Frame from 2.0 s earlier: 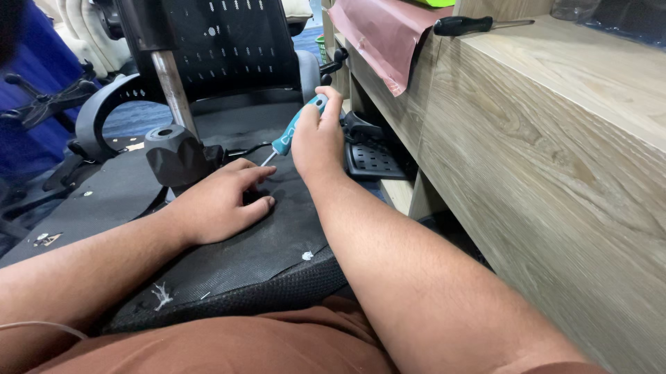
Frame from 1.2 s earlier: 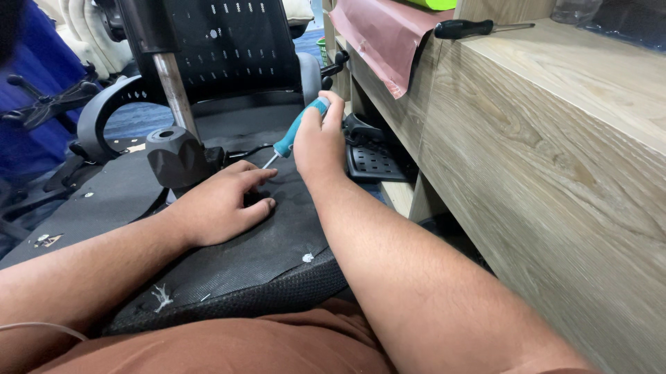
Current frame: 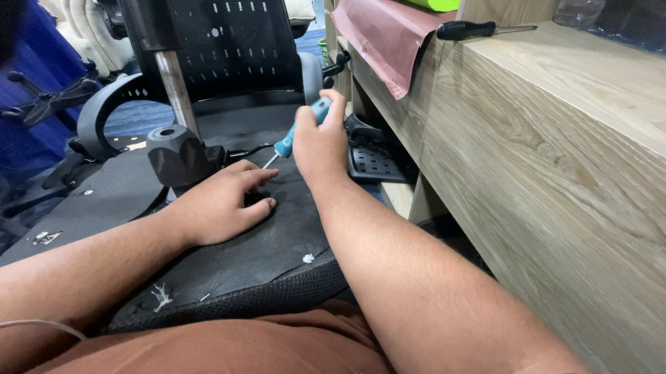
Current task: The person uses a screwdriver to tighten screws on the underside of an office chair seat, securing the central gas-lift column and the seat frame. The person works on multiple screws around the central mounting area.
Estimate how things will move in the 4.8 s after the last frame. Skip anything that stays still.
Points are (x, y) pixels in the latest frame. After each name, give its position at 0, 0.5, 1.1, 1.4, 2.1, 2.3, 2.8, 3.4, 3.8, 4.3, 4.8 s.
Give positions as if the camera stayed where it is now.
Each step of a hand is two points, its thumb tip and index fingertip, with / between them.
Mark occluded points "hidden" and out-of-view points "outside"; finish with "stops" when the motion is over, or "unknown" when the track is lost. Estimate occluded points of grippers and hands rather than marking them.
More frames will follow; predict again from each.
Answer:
teal-handled screwdriver: (284, 148) (284, 147) (284, 147) (285, 147) (277, 142) (271, 143) (265, 109) (165, 72) (162, 103) (149, 72) (141, 66)
left hand: (268, 205)/(272, 172) (267, 206)/(272, 173) (268, 206)/(271, 173) (266, 206)/(270, 174) (250, 175)/(253, 132) (227, 158)/(216, 124) (188, 142)/(194, 133) (194, 140)/(188, 128) (178, 126)/(187, 120) (173, 125)/(187, 128) (170, 128)/(186, 134)
right hand: (303, 107)/(321, 91) (311, 104)/(320, 89) (292, 105)/(324, 95) (301, 110)/(325, 99) (300, 101)/(312, 75) (276, 107)/(307, 86) (284, 74)/(318, 42) (151, 18)/(171, 40) (119, 23)/(156, 45) unknown

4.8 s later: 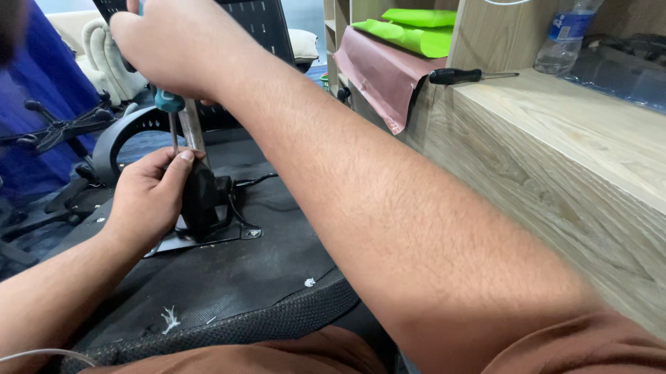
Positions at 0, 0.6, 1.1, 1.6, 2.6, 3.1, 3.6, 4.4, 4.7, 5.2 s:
teal-handled screwdriver: (169, 101) (169, 100) (169, 99) (171, 97) (170, 96) (179, 99) (172, 94) (180, 95) stops
right hand: (129, 23)/(142, 43) (115, 12)/outside (134, 24)/(143, 2) (117, 10)/(129, 8) (138, 27)/(151, 30) (149, 11)/(148, 9) unknown

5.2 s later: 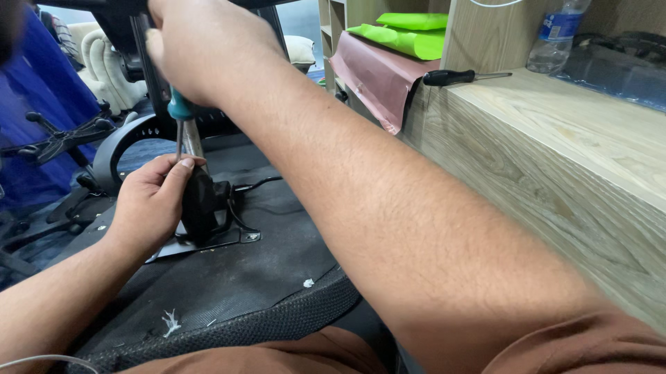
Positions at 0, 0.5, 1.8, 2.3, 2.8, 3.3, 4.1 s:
right hand: (143, 35)/(158, 22) (149, 57)/(158, 38) (133, 47)/(142, 24) (157, 53)/(169, 36) (146, 43)/(168, 20) (133, 24)/(156, 2) (135, 29)/(148, 25)

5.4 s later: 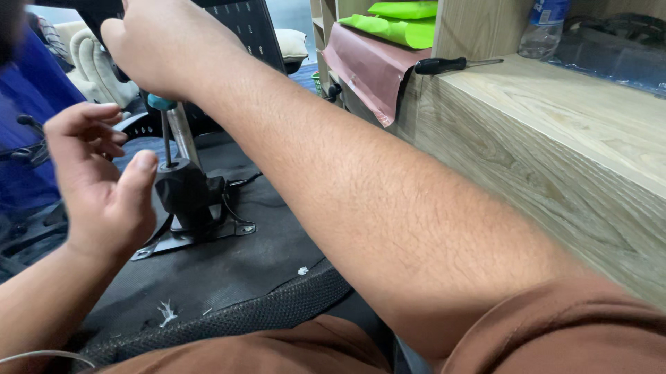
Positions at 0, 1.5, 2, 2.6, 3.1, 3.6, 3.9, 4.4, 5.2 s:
teal-handled screwdriver: (161, 102) (175, 99) (172, 100) (169, 101) (166, 99) (159, 101) (160, 99) (153, 98) (154, 101)
left hand: (155, 158)/(113, 111) (102, 138)/(99, 99) (124, 139)/(121, 105) (129, 130)/(129, 96) (111, 111)/(111, 74) (182, 153)/(199, 144) (180, 154)/(194, 143) stops
right hand: (118, 29)/(129, 25) (138, 23)/(146, 21) unknown

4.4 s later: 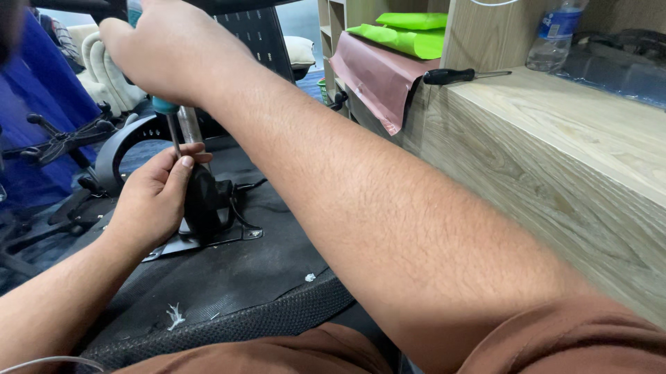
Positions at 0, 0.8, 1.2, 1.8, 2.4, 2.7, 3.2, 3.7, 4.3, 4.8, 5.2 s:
right hand: (116, 30)/(137, 37) (119, 31)/outside (117, 38)/outside (122, 40)/(126, 7) (111, 22)/(148, 16) (96, 27)/(117, 1) (116, 29)/outside (133, 28)/(135, 9) (140, 48)/(134, 9) (113, 29)/(130, 24) (134, 43)/(132, 42)

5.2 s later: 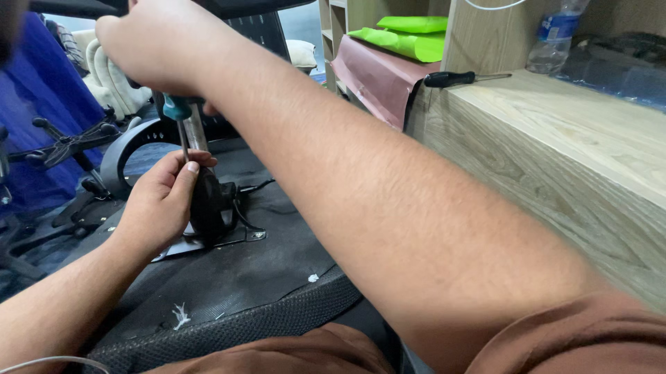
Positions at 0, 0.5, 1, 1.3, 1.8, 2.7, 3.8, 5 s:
left hand: (195, 166)/(210, 161) (195, 167)/(210, 161) (193, 166)/(210, 161) (193, 166)/(209, 160) (195, 165)/(210, 160) (191, 166)/(205, 160) (206, 178)/(206, 160) (208, 177)/(206, 158)
right hand: (141, 46)/(138, 45) (114, 17)/(129, 8) (131, 43)/(158, 45) (128, 38)/(139, 10) (111, 33)/(139, 9) (113, 51)/outside (129, 44)/(146, 16) (128, 38)/(147, 55)

